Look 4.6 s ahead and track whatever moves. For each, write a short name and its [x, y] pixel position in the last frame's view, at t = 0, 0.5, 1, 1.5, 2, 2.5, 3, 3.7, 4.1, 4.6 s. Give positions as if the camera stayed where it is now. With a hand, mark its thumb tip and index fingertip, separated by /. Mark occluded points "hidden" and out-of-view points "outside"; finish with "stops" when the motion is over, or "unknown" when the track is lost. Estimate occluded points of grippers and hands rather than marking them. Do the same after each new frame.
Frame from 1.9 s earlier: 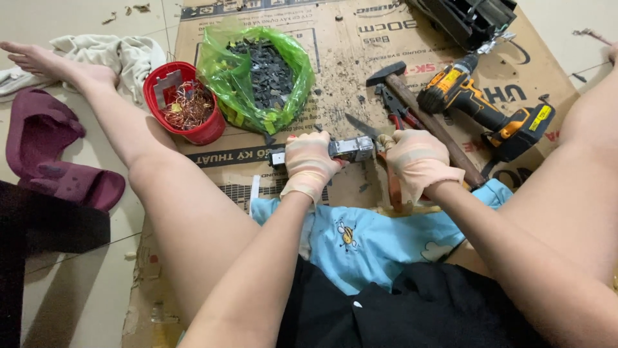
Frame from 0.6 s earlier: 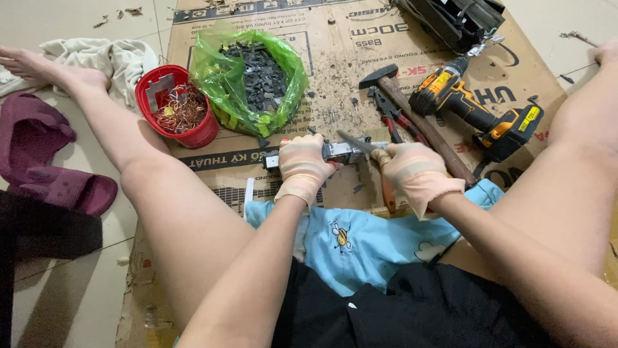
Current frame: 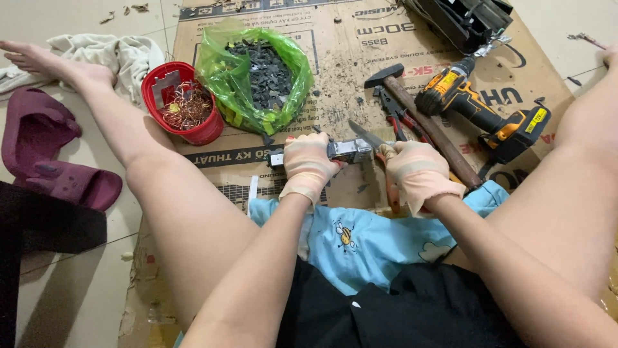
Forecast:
knife with yellow handle: [386, 152] [389, 151] [388, 153] [385, 159] [382, 153] [397, 153] [402, 158] [399, 160] [388, 163] [389, 165]
right hand: [387, 146]/[390, 157] [389, 150]/[393, 157] [383, 151]/[392, 158] [386, 151]/[389, 164] [385, 152]/[381, 160] [402, 156]/[404, 161] [405, 162]/[407, 167] [394, 156]/[405, 170] [384, 160]/[397, 174] [386, 165]/[398, 175]

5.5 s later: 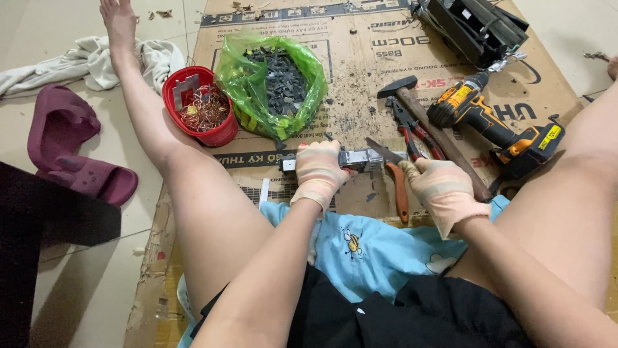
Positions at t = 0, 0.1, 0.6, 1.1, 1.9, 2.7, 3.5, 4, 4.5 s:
knife with yellow handle: [407, 166] [400, 172] [401, 172] [406, 168] [405, 167] [402, 155] [355, 173] [358, 175] [364, 177]
left hand: [347, 173]/[333, 157] [348, 173]/[333, 157] [346, 172]/[333, 157] [346, 173]/[334, 157] [348, 173]/[332, 156] [300, 136]/[295, 136] [332, 167]/[313, 155] [334, 168]/[313, 157] [342, 178]/[318, 170]
right hand: [406, 165]/[412, 175] [397, 171]/[405, 182] [397, 170]/[407, 182] [402, 167]/[413, 180] [402, 165]/[416, 172] [392, 156]/[398, 170] [353, 170]/[353, 188] [355, 171]/[355, 186] [365, 173]/[368, 186]

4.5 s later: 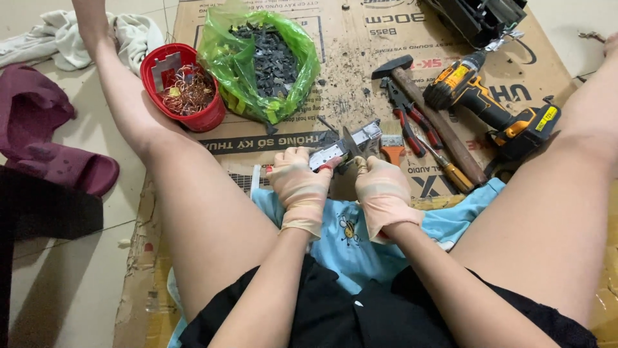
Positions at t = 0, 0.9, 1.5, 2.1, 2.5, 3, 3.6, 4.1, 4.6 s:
knife with yellow handle: [360, 163] [354, 164] [355, 159] [351, 151] [349, 148] [349, 149] [352, 148] stops
right hand: [361, 159]/[364, 173] [356, 158]/[357, 165] [351, 153]/[363, 160] [346, 148]/[357, 156] [348, 148]/[353, 159] [345, 142]/[353, 149] [339, 144]/[359, 156] [343, 138]/[352, 146] [349, 143]/[359, 150]

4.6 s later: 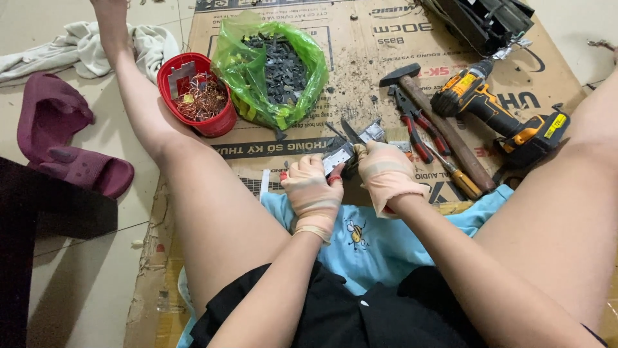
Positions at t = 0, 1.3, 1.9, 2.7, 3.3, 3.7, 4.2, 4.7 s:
knife with yellow handle: [361, 150] [358, 168] [368, 165] [364, 174] [405, 159] [410, 162] [381, 162] [383, 155]
left hand: [344, 168]/[319, 162] [339, 182]/[320, 167] [347, 169]/[320, 169] [347, 178]/[322, 172] [350, 169]/[323, 165] [349, 168]/[324, 165] [350, 148]/[328, 145] [342, 137]/[328, 141]
right hand: [358, 148]/[368, 156] [353, 158]/[355, 167] [361, 154]/[365, 165] [355, 161]/[356, 168] [399, 143]/[392, 155] [404, 145]/[399, 157] [377, 155]/[378, 167] [375, 152]/[378, 162]

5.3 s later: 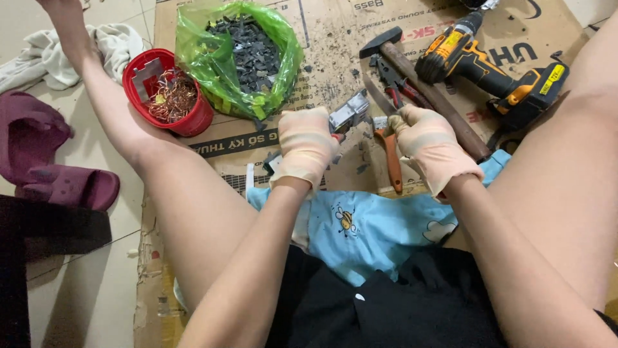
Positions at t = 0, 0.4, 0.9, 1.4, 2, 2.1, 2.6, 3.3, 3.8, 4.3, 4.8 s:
knife with yellow handle: [396, 121] [393, 146] [386, 152] [380, 154] [374, 154] [374, 154] [359, 155] [378, 157] [378, 153] [376, 154] [373, 150]
gray rectangular battery pack: [320, 131] [323, 151] stops
left hand: [329, 137]/[323, 124] [340, 159]/[329, 144] [351, 152]/[328, 144] stops
right hand: [397, 116]/[396, 116] [386, 140]/[396, 152] [387, 154]/[393, 157] [381, 159]/[387, 158] [364, 176]/[369, 165] [363, 177]/[369, 164] [356, 149]/[360, 162] [386, 170]/[388, 171] [385, 168]/[390, 170] [376, 169]/[383, 170] [372, 165]/[383, 166]

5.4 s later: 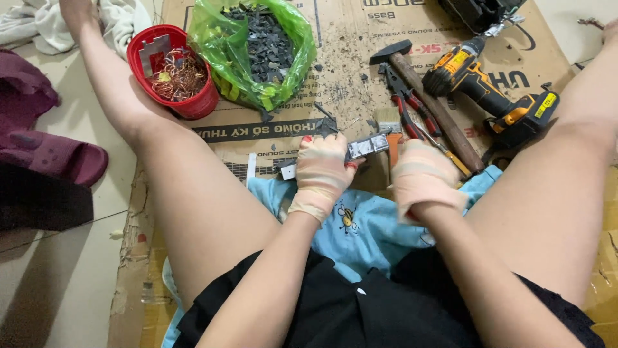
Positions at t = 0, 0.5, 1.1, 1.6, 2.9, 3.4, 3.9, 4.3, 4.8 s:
knife with yellow handle: [407, 143] [415, 150] [408, 160] [417, 156] [402, 150] [398, 159] [399, 161] stops
gray rectangular battery pack: [334, 156] [340, 172] [338, 172] [339, 175] [334, 172] [331, 171] [330, 169] [329, 168] [329, 174]
left hand: [353, 164]/[339, 140] [356, 189]/[344, 146] [357, 188]/[339, 150] [368, 194]/[343, 152] [375, 177]/[353, 148] [372, 182]/[354, 152] stops
right hand: [401, 156]/[410, 161] [406, 147]/[403, 154] [405, 154]/[401, 162] [410, 149]/[417, 166] [394, 142]/[404, 157] [392, 153]/[405, 166] [390, 156]/[403, 169] [392, 158]/[402, 171] [395, 162]/[402, 176]

